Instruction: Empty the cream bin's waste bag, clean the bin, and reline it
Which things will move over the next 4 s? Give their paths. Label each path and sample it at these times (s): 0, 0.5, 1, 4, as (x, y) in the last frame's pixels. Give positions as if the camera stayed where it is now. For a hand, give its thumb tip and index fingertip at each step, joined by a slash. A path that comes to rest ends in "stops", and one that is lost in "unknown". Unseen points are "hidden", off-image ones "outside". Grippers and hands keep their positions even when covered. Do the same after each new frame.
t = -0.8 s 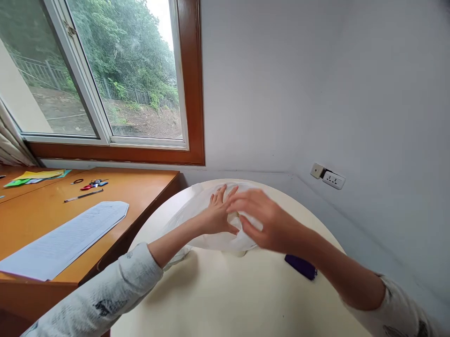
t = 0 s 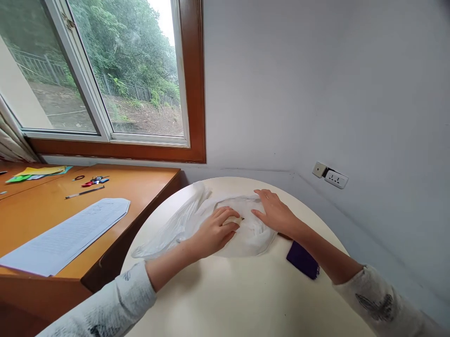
white waste bag with crumpled paper: (245, 227) (244, 226) (244, 233) (244, 247)
small cream bin: (239, 232) (239, 232) (239, 232) (244, 243)
left hand: (234, 230)/(240, 232) (233, 240)/(234, 245) (218, 248)/(221, 253) (217, 232)/(231, 233)
right hand: (254, 209)/(254, 194) (262, 197)/(255, 195) (263, 202)/(260, 204) (267, 233)/(249, 231)

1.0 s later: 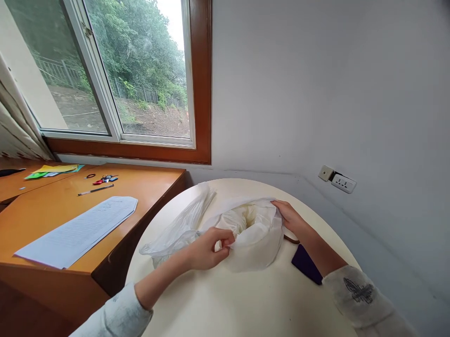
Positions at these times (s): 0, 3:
white waste bag with crumpled paper: (250, 234) (250, 248)
left hand: (225, 248)/(228, 252) (223, 232)/(237, 234)
right hand: (269, 204)/(266, 206) (273, 235)/(254, 232)

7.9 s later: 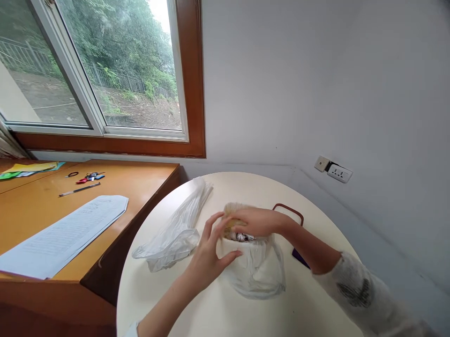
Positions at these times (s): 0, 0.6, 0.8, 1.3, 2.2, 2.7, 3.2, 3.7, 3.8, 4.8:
white waste bag with crumpled paper: (252, 257) (249, 246) (247, 246) (243, 240) stops
small cream bin: (244, 245) (245, 239) (244, 239) (242, 228) stops
brown bin rim ring: (288, 216) (288, 216) (288, 216) (288, 216) (284, 205) (249, 195) (243, 205) (244, 207) stops
left hand: (236, 248)/(232, 219) (243, 255)/(230, 220) (243, 255)/(230, 221) (223, 233)/(210, 211) (241, 238)/(235, 214) (234, 200)/(231, 180) (231, 215)/(231, 197) (234, 218)/(234, 198) (235, 219)/(234, 199) (236, 224)/(230, 197)
right hand: (233, 229)/(228, 229) (268, 260)/(254, 213) (254, 261)/(253, 217) (283, 224)/(277, 218) (285, 219)/(282, 218) (264, 209)/(255, 210) (258, 220)/(253, 224) (257, 214)/(251, 216) (260, 205)/(252, 196) (255, 206)/(252, 197)

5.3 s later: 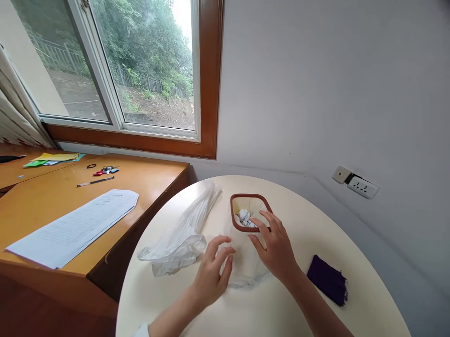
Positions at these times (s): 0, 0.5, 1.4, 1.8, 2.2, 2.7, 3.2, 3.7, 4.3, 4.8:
white waste bag with crumpled paper: (245, 248) (229, 202) (235, 199) stops
small cream bin: (247, 232) (233, 193) stops
brown bin rim ring: (251, 213) (237, 178) stops
folded purple cloth: (328, 280) (328, 280) (328, 280) (328, 280) (328, 280) (328, 280) (234, 233) (228, 234) stops
left hand: (229, 258)/(236, 254) (232, 263)/(236, 248) (230, 266)/(237, 255) (233, 265)/(239, 255) (244, 264)/(250, 245) (244, 275)/(253, 254) (234, 261)/(243, 242) (245, 303)/(255, 269) (246, 305)/(254, 272) (247, 271)/(256, 260)
right hand: (252, 234)/(251, 220) (234, 191)/(237, 187) (258, 242)/(252, 223) (274, 280)/(267, 256) (276, 280)/(269, 255) (283, 267)/(286, 247) (204, 263)/(202, 236) (279, 297)/(273, 264) (279, 303)/(271, 271) (280, 285)/(269, 268)

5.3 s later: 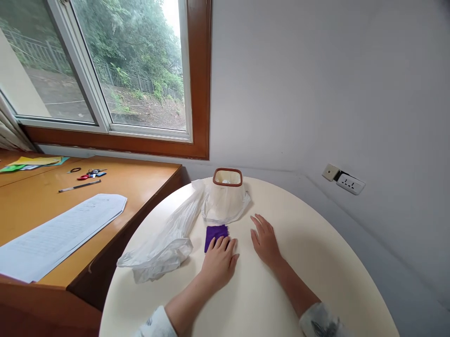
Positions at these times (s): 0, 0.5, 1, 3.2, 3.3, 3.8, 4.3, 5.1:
white waste bag with crumpled paper: (227, 200) (222, 201) (230, 201) hidden (252, 287) (251, 282) stops
small cream bin: (227, 193) (225, 192) (236, 191) hidden (251, 266) (250, 263) stops
brown bin rim ring: (228, 177) (228, 178) (241, 178) (257, 235) (257, 234) (314, 184) (298, 222) (299, 221)
folded purple cloth: (216, 236) (200, 248) stops
left hand: (236, 255)/(238, 242) (218, 246)/(221, 247) (218, 247)/(221, 247) unknown
right hand: (255, 231)/(251, 218) (234, 194)/(232, 184) (237, 185)/(235, 188) (278, 257)/(270, 257) (279, 255)/(271, 255) (314, 208)/(306, 203) (298, 233)/(292, 229) (300, 234)/(292, 228)

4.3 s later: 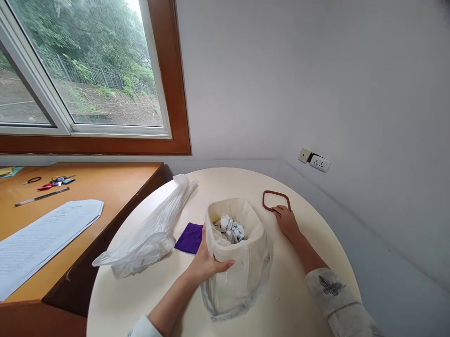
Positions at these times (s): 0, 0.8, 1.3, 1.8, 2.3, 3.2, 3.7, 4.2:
brown bin rim ring: (276, 201) (277, 201) (277, 201) (277, 201) (273, 203) (287, 232) (292, 235) (292, 235)
left hand: (233, 262)/(215, 221) (231, 263)/(216, 222) (244, 252)/(214, 216) (237, 244)/(236, 232) (234, 246)/(235, 236) (228, 252)/(225, 231) (201, 229)/(201, 220) (209, 238)/(211, 233)
right hand: (277, 211)/(272, 208) (278, 211)/(272, 208) (278, 212)/(272, 208) (278, 212)/(272, 208) (281, 215)/(275, 213) (300, 250)/(291, 242) (272, 226)/(267, 221) (260, 233)/(254, 229)

